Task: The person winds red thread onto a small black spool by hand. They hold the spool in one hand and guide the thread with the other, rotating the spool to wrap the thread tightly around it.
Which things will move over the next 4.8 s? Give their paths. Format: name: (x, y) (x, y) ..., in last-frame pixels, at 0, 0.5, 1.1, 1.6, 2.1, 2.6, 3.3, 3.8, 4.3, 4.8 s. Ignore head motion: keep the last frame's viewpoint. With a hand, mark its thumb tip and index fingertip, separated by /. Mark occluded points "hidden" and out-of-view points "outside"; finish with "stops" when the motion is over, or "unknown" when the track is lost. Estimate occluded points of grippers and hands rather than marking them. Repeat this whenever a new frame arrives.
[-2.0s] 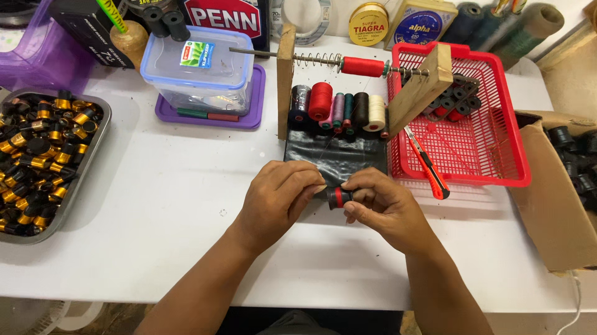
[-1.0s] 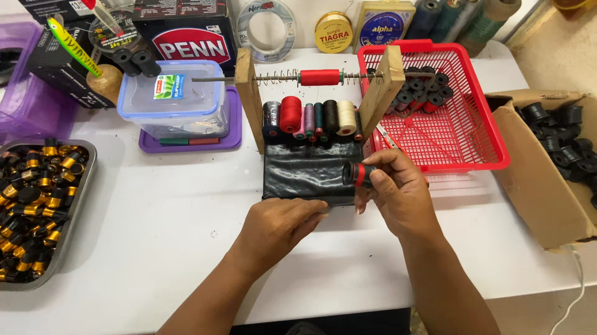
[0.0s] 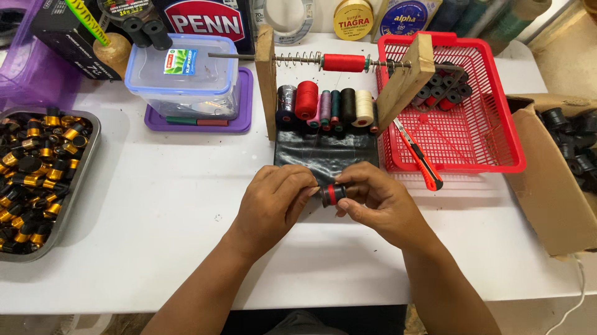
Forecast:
small black spool with red thread band: (333, 195) (338, 206) (374, 169) (351, 173) (332, 189) (330, 193) (328, 199) (338, 210) (388, 164) (371, 159)
left hand: (317, 186)/(317, 184) (316, 184)/(315, 183) (329, 203)/(337, 193) (326, 199)/(330, 195) (316, 187)/(316, 185) (315, 186)/(314, 182) (313, 184)/(313, 180) (308, 188)/(321, 162) (329, 206)/(336, 192) (328, 209)/(333, 205)
right hand: (340, 204)/(335, 179) (344, 216)/(341, 194) (390, 169)/(384, 159) (360, 175)/(359, 164) (341, 199)/(338, 179) (338, 201)/(334, 184) (336, 208)/(333, 189) (348, 218)/(345, 199) (405, 167)/(400, 154) (384, 159)/(382, 149)

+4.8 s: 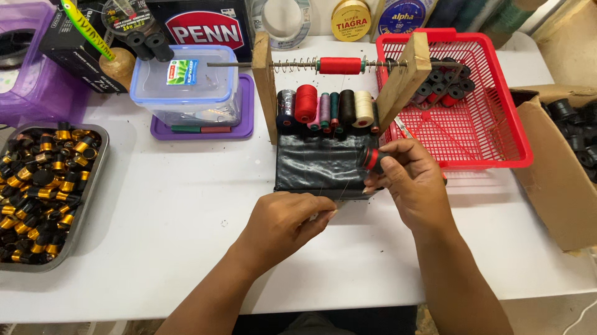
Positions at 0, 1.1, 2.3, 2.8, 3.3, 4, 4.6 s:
small black spool with red thread band: (373, 159) (331, 199) (360, 212) (390, 171) (372, 162) (338, 187) (336, 196)
left hand: (331, 211)/(336, 207) (304, 177)/(304, 178) (313, 187)/(315, 183) (332, 209)/(338, 191) (334, 213)/(340, 208) (312, 192)/(316, 190) (310, 186)/(311, 183)
right hand: (386, 159)/(383, 149) (341, 205)/(337, 185) (375, 218)/(369, 198) (411, 178)/(403, 158) (385, 164)/(383, 153) (346, 191)/(344, 175) (346, 204)/(342, 179)

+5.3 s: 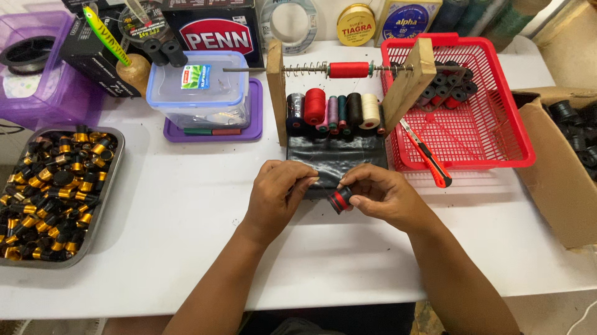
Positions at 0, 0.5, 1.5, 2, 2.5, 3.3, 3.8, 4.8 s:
small black spool with red thread band: (340, 199) (340, 200) (344, 199) (344, 200) (344, 200) (337, 196) (334, 187) (320, 203)
left hand: (315, 177)/(316, 174) (314, 178)/(315, 176) (312, 174)/(312, 172) (308, 174)/(309, 172) (309, 174)/(309, 172) (301, 165)/(300, 163) (302, 153)/(303, 153) (289, 175)/(290, 172)
right hand: (347, 201)/(343, 185) (349, 202)/(343, 186) (355, 202)/(349, 185) (353, 203)/(346, 186) (356, 201)/(349, 185) (345, 199)/(338, 180) (344, 193)/(337, 177) (331, 209)/(327, 193)

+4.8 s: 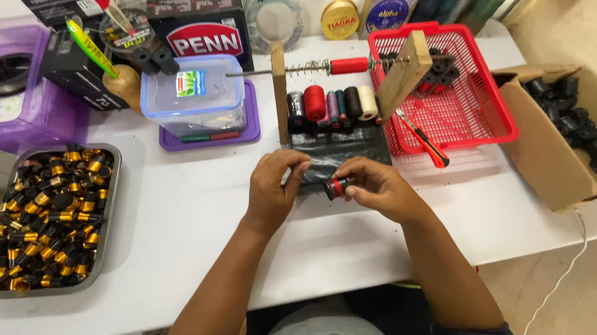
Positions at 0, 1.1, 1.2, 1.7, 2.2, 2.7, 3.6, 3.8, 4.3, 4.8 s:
small black spool with red thread band: (336, 187) (343, 190) (348, 190) (350, 172) (347, 150) (351, 149) (346, 155) (345, 158) (348, 159) (393, 141)
left hand: (308, 163)/(308, 160) (307, 157)/(308, 156) (311, 159)/(311, 158) (291, 144)/(290, 131) (327, 138)/(341, 150) (328, 135)/(330, 135) (328, 134)/(333, 138) (327, 134)/(331, 136) (326, 136)/(331, 138) (344, 147)/(352, 151)
right hand: (347, 191)/(342, 177) (355, 199)/(346, 177) (359, 197)/(352, 176) (359, 174)/(352, 158) (357, 144)/(348, 137) (360, 140)/(351, 136) (354, 155)/(349, 145) (355, 158)/(348, 146) (359, 163)/(351, 145) (410, 141)/(397, 129)

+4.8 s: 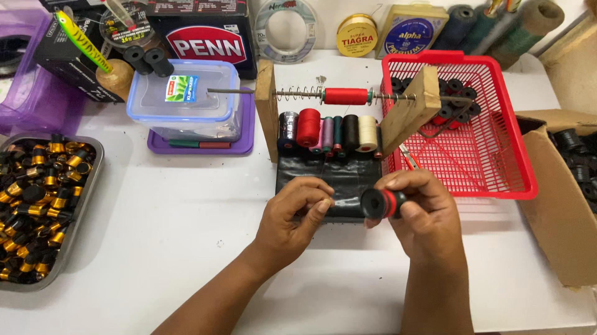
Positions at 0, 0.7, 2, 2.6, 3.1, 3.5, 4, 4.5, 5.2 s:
small black spool with red thread band: (383, 204) (369, 177) (352, 236) (383, 179) (351, 182) (331, 197) (330, 202) (336, 207) (384, 185)
left hand: (325, 201)/(335, 204) (332, 213)/(331, 212) (319, 208)/(326, 181) (331, 230)/(338, 215) (325, 220)/(329, 216) (309, 198)/(308, 199) (303, 185)/(303, 186) (303, 186)/(306, 187) (330, 227)/(331, 210)
right hand: (402, 209)/(391, 189) (384, 178)/(380, 170) (365, 236)/(357, 216) (399, 178)/(392, 169) (360, 186)/(365, 166) (339, 208)/(342, 184) (337, 212)/(337, 189) (345, 212)/(341, 199) (403, 181)/(396, 171)

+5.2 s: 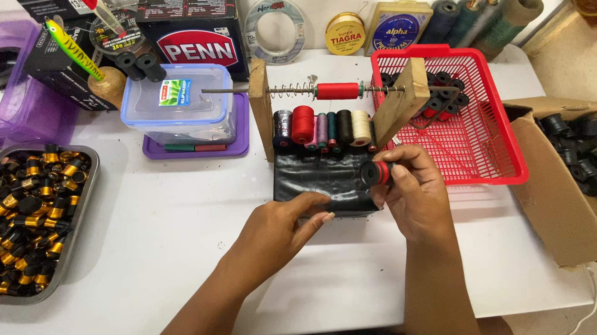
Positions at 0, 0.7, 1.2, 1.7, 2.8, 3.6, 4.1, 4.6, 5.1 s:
small black spool with red thread band: (378, 173) (347, 173) (328, 189) (325, 201) (335, 188) stops
left hand: (328, 219)/(327, 202) (321, 215)/(322, 214) (304, 198)/(304, 199) (302, 186)/(305, 190) (323, 199)/(329, 178) (324, 194)/(334, 186) (325, 197)/(334, 184) (324, 197)/(332, 183) (313, 193)/(320, 174)
right hand: (396, 168)/(389, 159) (354, 178)/(357, 161) (335, 197)/(338, 180) (336, 207)/(332, 190) (346, 196)/(342, 175) (329, 203)/(329, 185) (330, 202)/(329, 182) (331, 204)/(329, 178) (338, 207)/(338, 174)

